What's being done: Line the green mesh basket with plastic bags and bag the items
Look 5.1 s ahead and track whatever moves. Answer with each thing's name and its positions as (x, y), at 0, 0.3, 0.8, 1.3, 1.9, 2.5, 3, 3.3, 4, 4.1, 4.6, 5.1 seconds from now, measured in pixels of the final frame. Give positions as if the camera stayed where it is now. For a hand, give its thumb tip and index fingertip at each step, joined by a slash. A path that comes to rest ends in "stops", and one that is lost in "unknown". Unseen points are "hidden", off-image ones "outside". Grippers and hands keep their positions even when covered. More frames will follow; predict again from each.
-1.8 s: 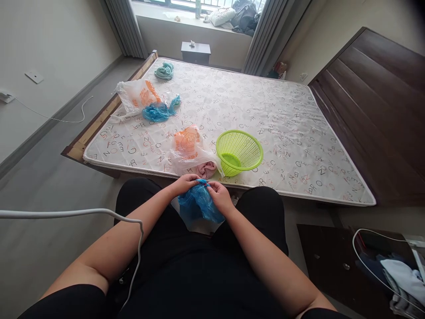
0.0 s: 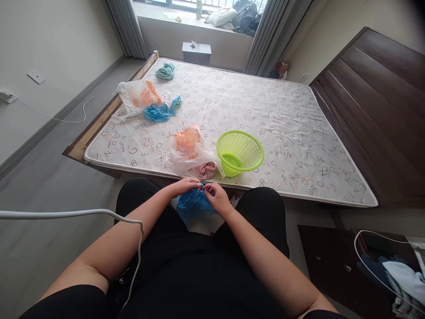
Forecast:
left hand: (203, 187)/(199, 190) (203, 187)/(198, 190) (204, 188)/(199, 192) (205, 189)/(199, 193) (204, 183)/(197, 189) (202, 186)/(194, 189) (201, 183)/(194, 187) (199, 182)/(191, 186) (201, 184)/(193, 188) stops
right hand: (206, 192)/(203, 189) (204, 193)/(202, 189) (205, 192)/(203, 191) (203, 194)/(203, 194) (207, 192)/(208, 193) (208, 187)/(209, 188) (204, 192)/(205, 193) (202, 193)/(206, 198) (209, 185)/(212, 194) stops

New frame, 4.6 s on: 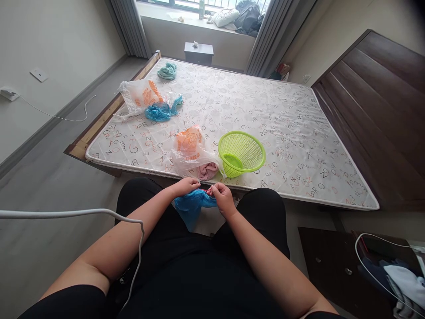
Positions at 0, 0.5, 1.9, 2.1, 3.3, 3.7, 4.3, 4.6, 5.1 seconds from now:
blue plastic bag with red drawstring: (191, 206) (192, 206) (195, 206) (196, 206) (200, 206) (202, 208) (196, 203) stops
left hand: (202, 186)/(194, 189) (203, 187)/(195, 190) (205, 188)/(200, 193) (204, 189)/(201, 191) (204, 183)/(201, 184) (206, 191)/(204, 191) (205, 192)/(203, 188) (206, 189)/(202, 189) (205, 187)/(199, 191)
right hand: (211, 186)/(213, 194) (210, 186)/(212, 194) (215, 182)/(215, 190) (214, 182)/(216, 188) (206, 189)/(209, 185) (205, 191)/(208, 186) stops

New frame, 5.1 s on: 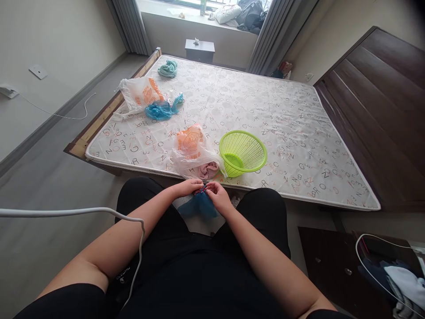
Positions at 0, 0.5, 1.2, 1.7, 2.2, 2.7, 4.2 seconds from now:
left hand: (206, 187)/(200, 190) (204, 180)/(200, 186) (201, 178)/(206, 170) (205, 187)/(205, 165) (204, 192)/(207, 169) (202, 198)/(209, 175) (205, 189)/(207, 169)
right hand: (206, 191)/(206, 186) (206, 189)/(207, 191) (206, 187)/(209, 191) (211, 183)/(211, 188) (215, 180)/(214, 187) (216, 180)/(214, 187) (212, 185)/(207, 183)

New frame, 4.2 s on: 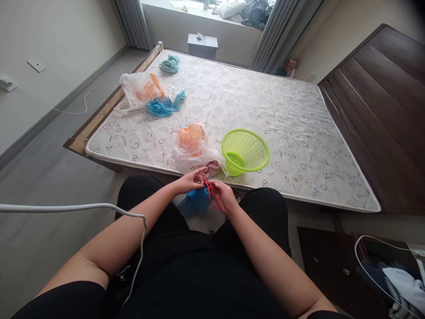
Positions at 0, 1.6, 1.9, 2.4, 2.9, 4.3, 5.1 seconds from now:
crumpled black plastic bag: hidden hidden (195, 196) (194, 193) (199, 205) (195, 194) (199, 200)
right hand: (214, 184)/(209, 182) (204, 189)/(205, 194) (198, 198)/(201, 207) (212, 182)/(213, 195) (215, 181)/(217, 186) (211, 191)/(212, 190) (210, 195)/(208, 193)

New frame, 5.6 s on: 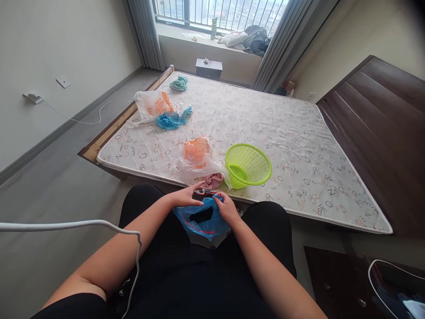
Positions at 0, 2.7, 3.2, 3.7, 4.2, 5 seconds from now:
blue plastic bag with red drawstring: (203, 221) (157, 178) (185, 180) (161, 159) (149, 147) (156, 150)
crumpled black plastic bag: (202, 215) (236, 208) (211, 181) (192, 161) (177, 144) (178, 145)
white plastic bag with orange print: (199, 160) (199, 160) (199, 160) (199, 160) (199, 160) (215, 142)
left hand: (200, 205)/(204, 186) (107, 148)/(124, 139) (206, 211)/(217, 187) unknown
right hand: (214, 196)/(213, 198) (242, 206)/(235, 199) unknown

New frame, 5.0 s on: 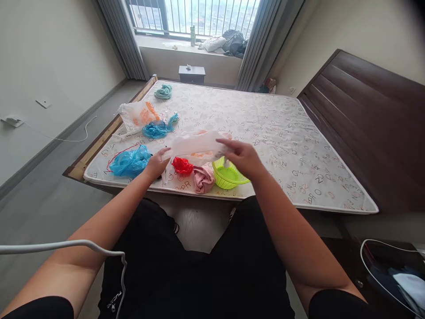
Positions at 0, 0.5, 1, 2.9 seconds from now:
white plastic bag with orange print: (196, 147) (240, 163) (239, 159) (232, 170)
left hand: (170, 158)/(169, 148) (220, 153)/(221, 154) unknown
right hand: (224, 153)/(217, 141) (267, 155)/(267, 151) (267, 157)/(273, 149) (241, 189)/(233, 184)

